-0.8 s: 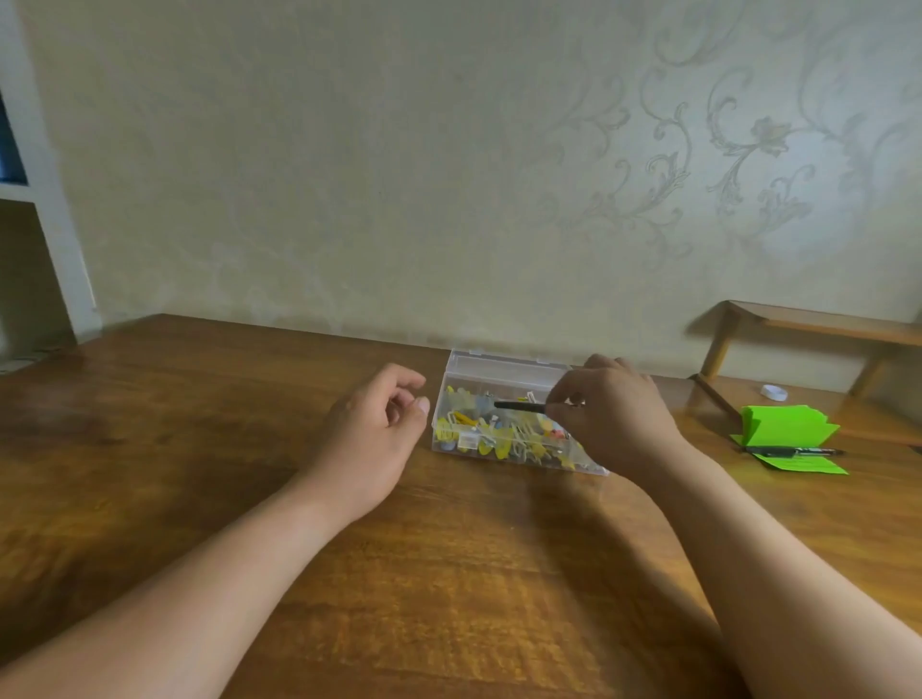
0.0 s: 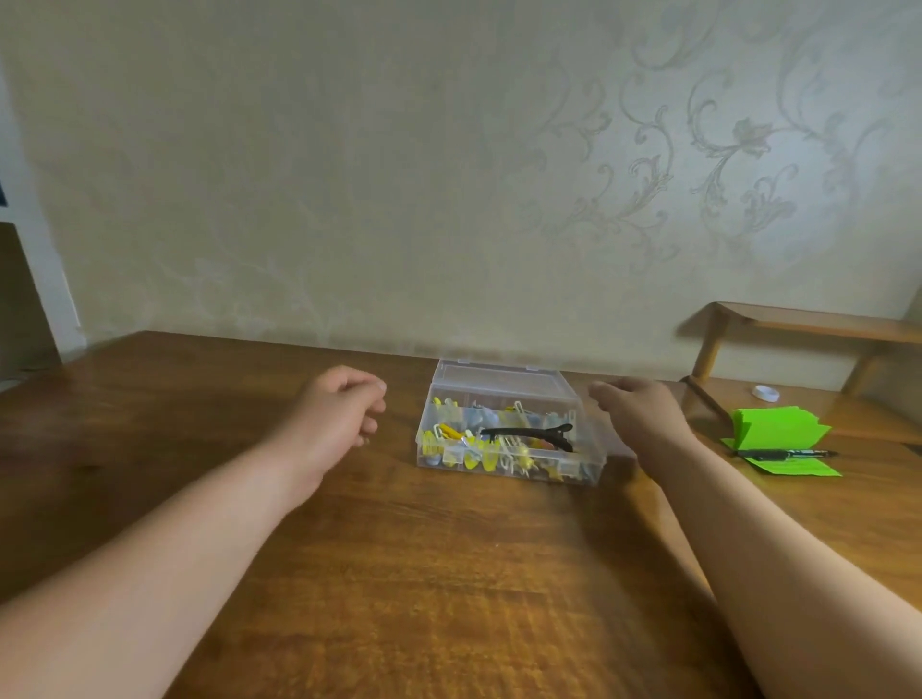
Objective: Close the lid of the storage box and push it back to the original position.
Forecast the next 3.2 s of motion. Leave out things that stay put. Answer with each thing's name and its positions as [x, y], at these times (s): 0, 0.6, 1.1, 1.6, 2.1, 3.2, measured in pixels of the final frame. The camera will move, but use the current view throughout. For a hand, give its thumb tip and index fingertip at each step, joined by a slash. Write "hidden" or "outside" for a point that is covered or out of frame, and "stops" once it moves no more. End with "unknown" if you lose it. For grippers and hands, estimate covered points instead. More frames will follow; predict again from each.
clear plastic storage box: [509, 440] [505, 443] [509, 438] [509, 436] [510, 433] [289, 372]
left hand: [374, 385]/[387, 384] [438, 379]/[431, 357] [430, 338]/[451, 360] [439, 416]/[456, 404] [472, 450]/[461, 413] [239, 386]/[244, 354]
right hand: [594, 384]/[592, 394] [571, 392]/[574, 371] [616, 363]/[596, 382] [588, 428]/[578, 420] [558, 468]/[578, 416] [316, 396]/[340, 356]

